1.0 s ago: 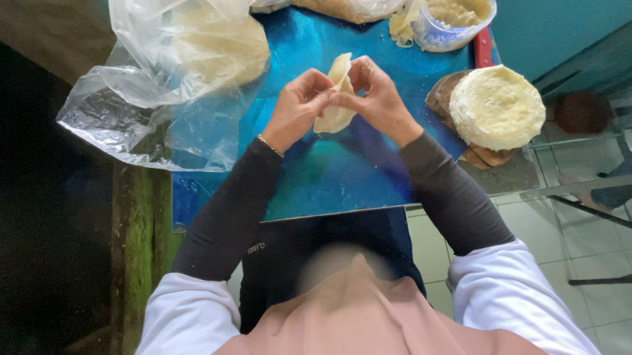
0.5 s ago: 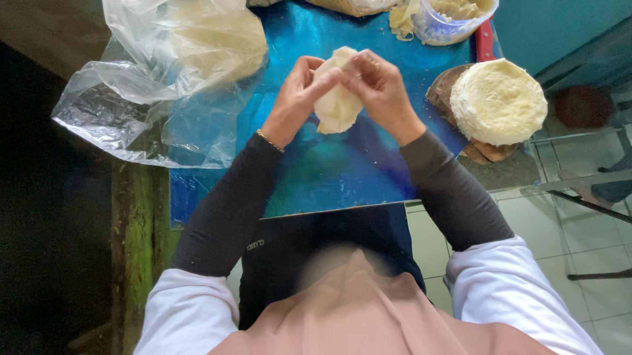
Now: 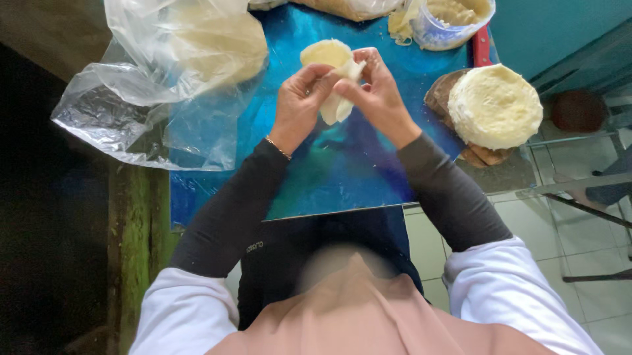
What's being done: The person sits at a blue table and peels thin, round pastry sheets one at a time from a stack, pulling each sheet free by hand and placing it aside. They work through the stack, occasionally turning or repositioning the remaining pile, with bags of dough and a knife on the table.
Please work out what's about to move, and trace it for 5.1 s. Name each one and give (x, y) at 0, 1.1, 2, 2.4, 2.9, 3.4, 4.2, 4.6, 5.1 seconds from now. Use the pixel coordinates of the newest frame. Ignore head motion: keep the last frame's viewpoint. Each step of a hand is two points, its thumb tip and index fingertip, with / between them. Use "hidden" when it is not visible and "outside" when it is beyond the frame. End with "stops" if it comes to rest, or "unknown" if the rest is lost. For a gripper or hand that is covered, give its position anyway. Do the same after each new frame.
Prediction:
thin round pastry sheet: (332, 87) (329, 76) (334, 108) (335, 103) (334, 93) (335, 106) (324, 75) (308, 78) (299, 94)
thin round pastry sheet: hidden (359, 78) (357, 101) (350, 95) (360, 78) (362, 99) (392, 66) (442, 63) (501, 93)
left hand: (333, 78)/(337, 74) (313, 64)/(328, 63) (333, 79)/(339, 80) (338, 80)/(340, 79) (324, 72)/(328, 72) (333, 77)/(334, 77) (298, 60)/(302, 65) (279, 52)/(283, 53) (287, 60)/(287, 65)
right hand: (341, 82)/(347, 67) (375, 52)/(365, 68) (351, 73)/(356, 70) (344, 76)/(354, 69) (365, 54)/(371, 60) (359, 64)/(363, 61) (422, 34)/(424, 38) (484, 27)/(487, 36) (524, 56)/(524, 67)

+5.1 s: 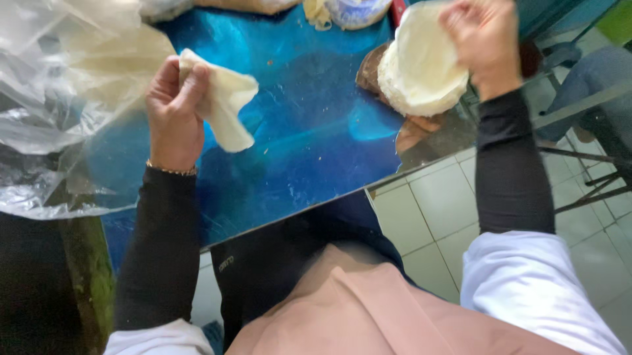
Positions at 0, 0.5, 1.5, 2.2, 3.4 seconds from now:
thin round pastry sheet: (223, 99) (223, 99) (349, 118) (451, 98) (418, 90)
thin round pastry sheet: (431, 54) (428, 69) (423, 60) (423, 60) hidden
left hand: (198, 65)/(201, 70) (202, 71)/(202, 70) (371, 80)/(372, 77) (413, 65)/(415, 75) (368, 104)/(392, 91)
right hand: (443, 13)/(445, 24) (446, 38)/(449, 34) (412, 89)/(394, 50) (504, 61)/(500, 55) (434, 140)/(429, 120)

